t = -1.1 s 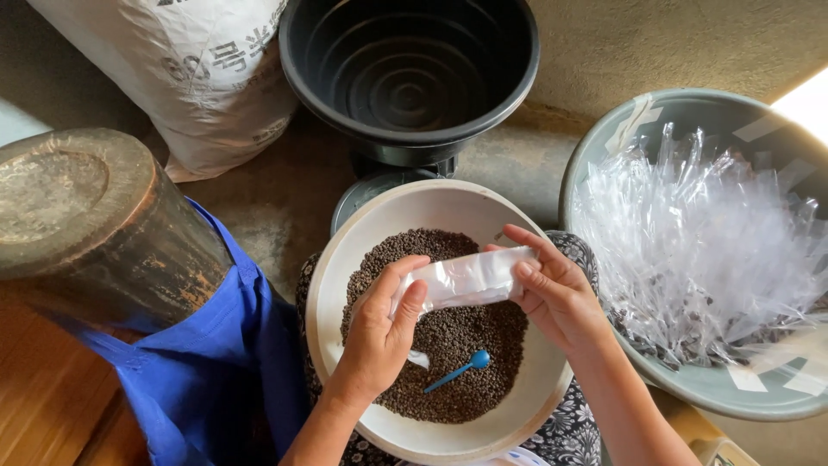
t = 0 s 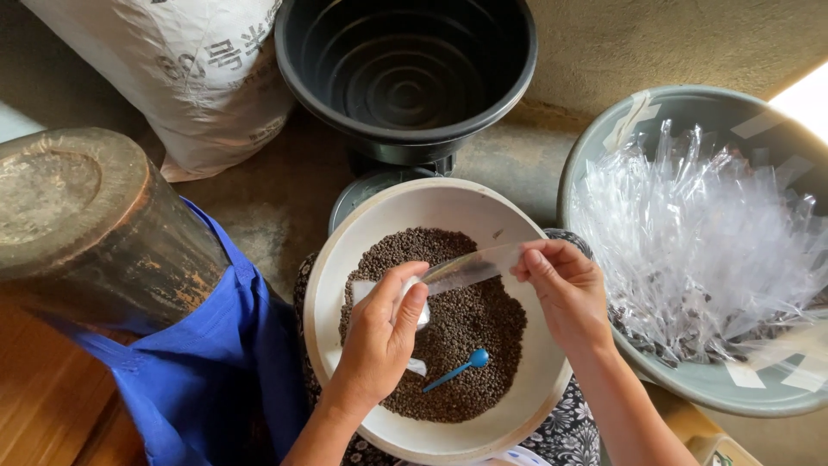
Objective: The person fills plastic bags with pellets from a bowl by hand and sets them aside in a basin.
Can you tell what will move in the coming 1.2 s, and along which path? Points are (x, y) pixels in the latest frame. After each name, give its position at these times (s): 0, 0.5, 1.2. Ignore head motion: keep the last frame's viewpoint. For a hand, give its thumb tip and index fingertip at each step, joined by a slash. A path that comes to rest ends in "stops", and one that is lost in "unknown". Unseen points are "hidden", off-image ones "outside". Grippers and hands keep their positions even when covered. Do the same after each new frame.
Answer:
bundle of clear plastic bags: (417, 293) (424, 300) (497, 329)
left hand: (424, 291)/(429, 267) (408, 272)/(399, 227) (482, 336)/(499, 306)
right hand: (535, 258)/(529, 250) (492, 300)/(473, 291) (504, 355)/(467, 329)

